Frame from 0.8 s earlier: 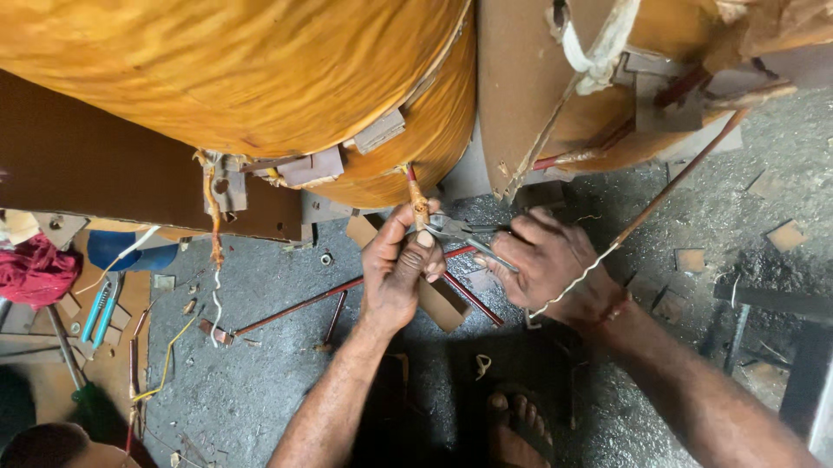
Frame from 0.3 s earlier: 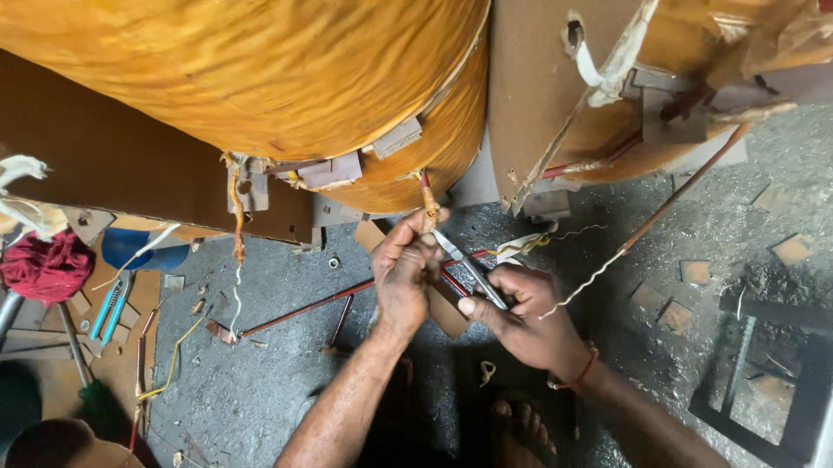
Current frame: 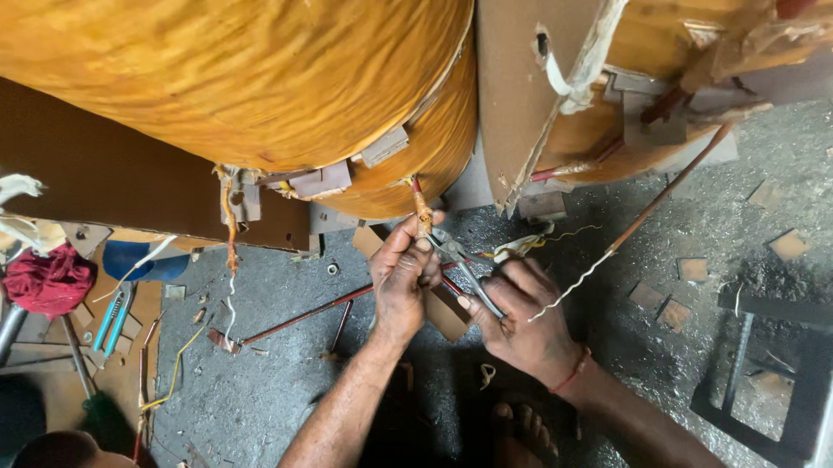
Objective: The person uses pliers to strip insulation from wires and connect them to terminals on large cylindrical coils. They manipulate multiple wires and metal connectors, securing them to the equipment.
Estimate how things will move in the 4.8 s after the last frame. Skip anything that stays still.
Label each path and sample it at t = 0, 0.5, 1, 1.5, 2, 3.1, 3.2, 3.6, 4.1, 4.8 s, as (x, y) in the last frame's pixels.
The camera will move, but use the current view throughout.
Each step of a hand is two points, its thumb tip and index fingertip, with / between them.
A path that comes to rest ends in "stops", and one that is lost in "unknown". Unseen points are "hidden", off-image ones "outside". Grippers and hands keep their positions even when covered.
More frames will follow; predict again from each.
metal cutting pliers: (466, 265) (463, 255) (460, 255) (461, 258) (467, 263) (479, 259) (481, 259) (477, 250) (507, 246) (506, 283)
paper-wrapped lead wire with red sleeve: (422, 208) (423, 208) (424, 208) (424, 207) (430, 203) (433, 205) (434, 203) (431, 198) (425, 204) (444, 202)
left hand: (424, 244)/(437, 216) (429, 244)/(433, 209) (434, 243)/(438, 208) (435, 245)/(439, 211) (434, 246)/(433, 216) (453, 241)/(446, 212) (451, 243)/(443, 213) (430, 225)/(440, 211) (411, 210)/(437, 226) (434, 214)/(459, 204)
right hand: (467, 303)/(475, 290) (453, 302)/(462, 272) (453, 293)/(466, 267) (457, 293)/(469, 274) (486, 292)/(482, 302) (491, 289)/(482, 295) (495, 282)/(488, 300) (470, 286)/(491, 280) (492, 297)/(499, 293) (486, 332)/(517, 326)

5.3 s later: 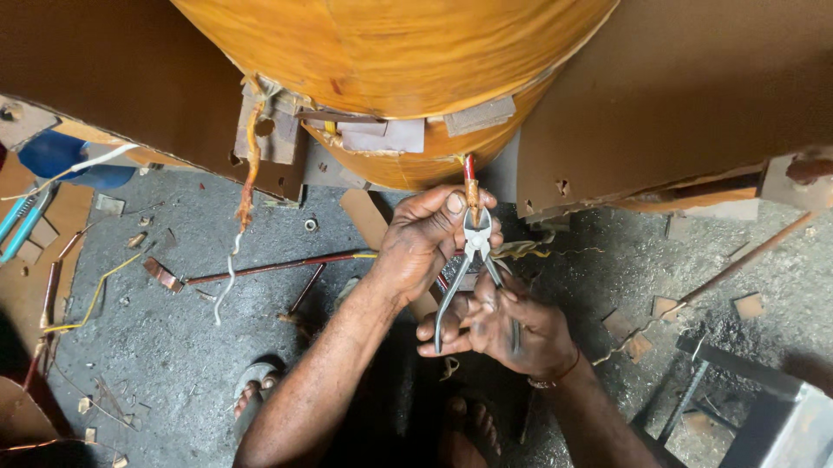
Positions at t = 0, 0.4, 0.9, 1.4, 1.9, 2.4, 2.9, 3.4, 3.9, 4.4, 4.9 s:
metal cutting pliers: (476, 260) (477, 258) (470, 249) (469, 265) (530, 299) (477, 299) (469, 266) (507, 282) (460, 375) stops
paper-wrapped lead wire with red sleeve: (471, 190) (471, 189) (463, 176) (458, 182) (473, 180) (469, 184) (469, 186) (468, 185) (473, 183) (482, 184) (489, 182)
left hand: (457, 200)/(487, 202) (456, 197)/(487, 202) (453, 174)/(476, 207) (460, 157)/(476, 205) (476, 224)/(483, 196) (461, 221)/(479, 201) (456, 207)/(476, 207) (453, 206)/(475, 205) (464, 209)/(483, 198) (462, 212)/(479, 195) (479, 245)/(468, 264)
right hand: (508, 295)/(476, 299) (500, 286)/(470, 293) (457, 278)/(447, 271) (489, 285)/(496, 251) (513, 333)/(527, 327) (504, 326)/(488, 338) (515, 290)/(496, 315) (528, 300)/(509, 332) (483, 317)/(506, 278) (529, 215)/(521, 245) (530, 221)/(519, 240)

